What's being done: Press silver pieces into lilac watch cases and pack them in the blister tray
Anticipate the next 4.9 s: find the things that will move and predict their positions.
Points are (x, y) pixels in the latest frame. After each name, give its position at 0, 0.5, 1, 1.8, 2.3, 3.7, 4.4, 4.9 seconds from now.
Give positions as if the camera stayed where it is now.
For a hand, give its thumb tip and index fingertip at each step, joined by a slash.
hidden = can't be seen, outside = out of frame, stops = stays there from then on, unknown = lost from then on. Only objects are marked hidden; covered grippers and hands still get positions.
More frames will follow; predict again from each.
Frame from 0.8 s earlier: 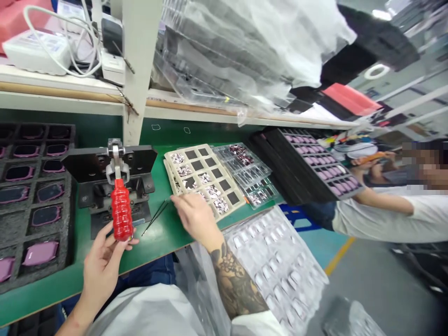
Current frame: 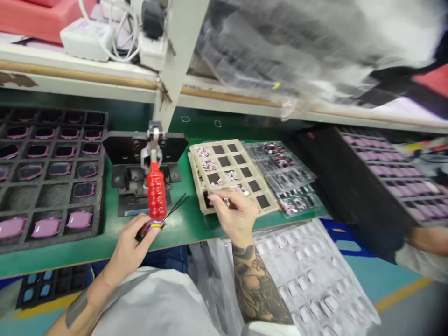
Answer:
lilac watch case: (153, 226) (152, 224) (148, 227) (147, 226) (160, 234) (139, 215) (142, 216) (141, 220)
lilac watch back cover: hidden hidden hidden hidden (265, 286) (141, 230) (141, 216) (140, 219)
left hand: (155, 228)/(157, 225) (156, 227)/(159, 223) (155, 226)/(157, 225) (149, 225)/(150, 227) (161, 235)/(165, 228) (146, 220)/(143, 206) (141, 217)/(145, 204) (141, 221)/(146, 210)
right hand: (207, 193)/(206, 193) (164, 219)/(156, 217) (161, 220)/(152, 214) (153, 235)/(151, 214) (254, 279)/(255, 268) (150, 229)/(139, 222) (146, 222)/(143, 208) (152, 215)/(151, 210)

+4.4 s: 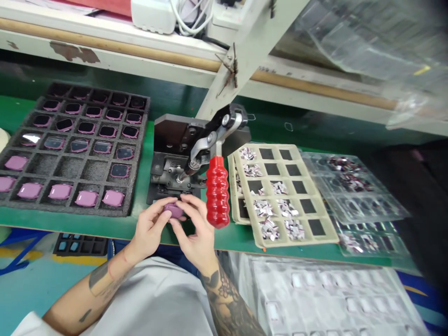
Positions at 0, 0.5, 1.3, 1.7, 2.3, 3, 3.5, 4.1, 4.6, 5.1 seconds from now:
red press lever handle: (218, 191) (218, 191) (218, 191) (218, 191) (218, 191) (245, 37) (230, 196) (216, 191) stops
lilac watch case: (174, 211) (173, 215) (160, 235) (163, 220) (173, 190) (175, 187) hidden hidden hidden hidden
lilac watch case: hidden hidden (173, 185) (175, 187) (204, 212) (158, 223) (151, 219) (177, 230) (251, 250) (236, 236)
lilac watch back cover: (174, 211) (173, 214) (159, 236) (162, 221) (169, 203) (175, 187) hidden hidden hidden hidden
left hand: (171, 212)/(175, 199) (171, 216)/(176, 205) (161, 242)/(166, 224) (163, 225)/(166, 209) (168, 199)/(178, 188) (164, 226)/(162, 216) (151, 216)/(155, 216) (181, 230)/(182, 225) (252, 254)/(250, 243) (248, 241)/(236, 224)
right hand: (175, 218)/(176, 203) (185, 214)/(184, 208) (189, 207)/(179, 195) (180, 193)/(170, 184) (208, 222)/(206, 207) unknown

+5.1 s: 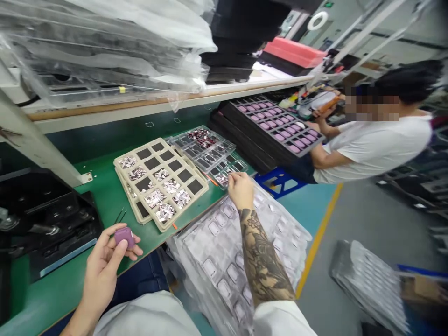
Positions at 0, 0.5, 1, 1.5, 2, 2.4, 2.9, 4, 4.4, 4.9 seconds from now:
black tweezers: (120, 217) (120, 217) (120, 217) (120, 217) (120, 217) (120, 217) (120, 217) (120, 217) (119, 237) (123, 234)
lilac watch case: (125, 238) (106, 256) (75, 255) (61, 266) (56, 270) (50, 273) (51, 275) outside outside outside
left hand: (125, 238)/(124, 228) (105, 252)/(109, 243) (73, 254)/(84, 248) (59, 265)/(71, 254) (55, 268)/(71, 250) (49, 271)/(67, 249) (50, 276)/(68, 250) outside outside outside
right hand: (230, 175)/(225, 175) (161, 173)/(156, 175) (149, 183)/(143, 181) (78, 258)/(78, 244) (69, 264)/(76, 250) (62, 270)/(69, 256) (64, 270)/(71, 256) (115, 231)/(110, 221) (109, 240)/(112, 234) (103, 245)/(110, 238)

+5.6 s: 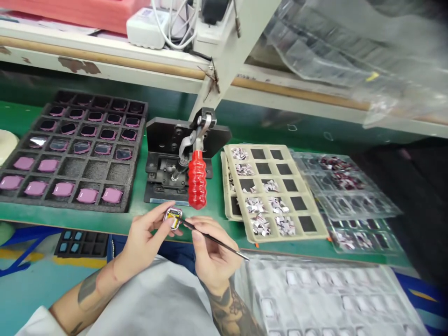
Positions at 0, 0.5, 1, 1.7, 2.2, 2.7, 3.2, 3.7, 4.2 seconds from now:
black tweezers: (214, 239) (214, 229) (219, 227) (291, 218) (206, 218) stops
lilac watch case: (173, 218) (172, 219) (165, 211) (164, 208) (166, 211) (168, 211) (179, 235) (170, 228) (176, 230)
left hand: (172, 221)/(176, 204) (172, 226)/(176, 204) (170, 213)/(169, 195) (167, 210)/(165, 196) (169, 215)/(165, 198) (166, 214)/(164, 202) (182, 236)/(186, 238) (171, 221)/(176, 233) (181, 234)/(182, 232)
right hand: (194, 229)/(193, 226) (193, 222)/(192, 218) (204, 226)/(206, 219) (270, 212)/(269, 208) (258, 196)/(247, 191) (255, 191)/(249, 188) (185, 227)/(182, 226) (187, 231)/(183, 234) (188, 227)/(184, 229)

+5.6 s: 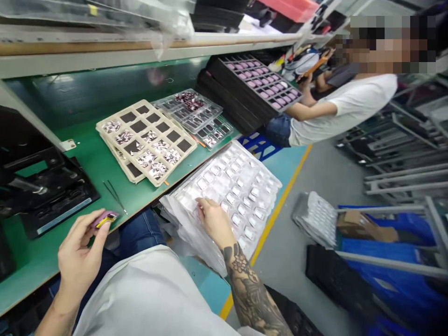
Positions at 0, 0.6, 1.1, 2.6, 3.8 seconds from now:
lilac watch case: (104, 220) (99, 225) (57, 231) (52, 242) (66, 197)
lilac watch back cover: (200, 206) (195, 202) (47, 248) (52, 242) (66, 197)
left hand: (108, 225)/(103, 211) (110, 223)/(101, 212) (67, 236)/(57, 219) (64, 242)/(54, 236) (62, 202)/(72, 196)
right hand: (201, 208)/(197, 202) (191, 202)/(188, 202) (66, 253)/(42, 253) unknown

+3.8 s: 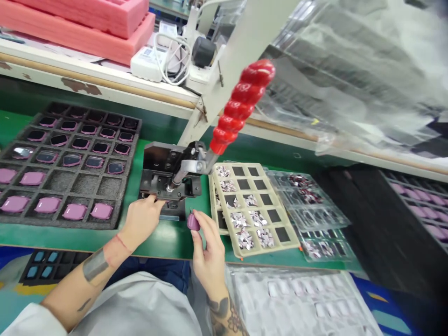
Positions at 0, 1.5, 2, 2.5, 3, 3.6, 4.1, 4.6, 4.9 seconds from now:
black tweezers: (192, 229) (192, 229) (191, 223) (193, 245) (198, 243) (187, 239) (197, 233) (259, 227) (187, 225)
lilac watch case: (193, 222) hidden hidden (58, 181) (58, 181) (58, 181) (58, 181) (58, 181) hidden
lilac watch case: (115, 167) hidden hidden (110, 173) (159, 226) (160, 226) (156, 224) stops
lilac watch back cover: (193, 222) hidden hidden (58, 181) (58, 181) (58, 181) (58, 181) (58, 181) hidden
right hand: (196, 230)/(192, 212) (194, 232)/(198, 216) (185, 241)/(180, 232) (190, 244)/(185, 238) (189, 240)/(190, 238) (176, 234)/(176, 230) (186, 234)/(188, 229) (235, 218)/(234, 211) (203, 220)/(194, 210)

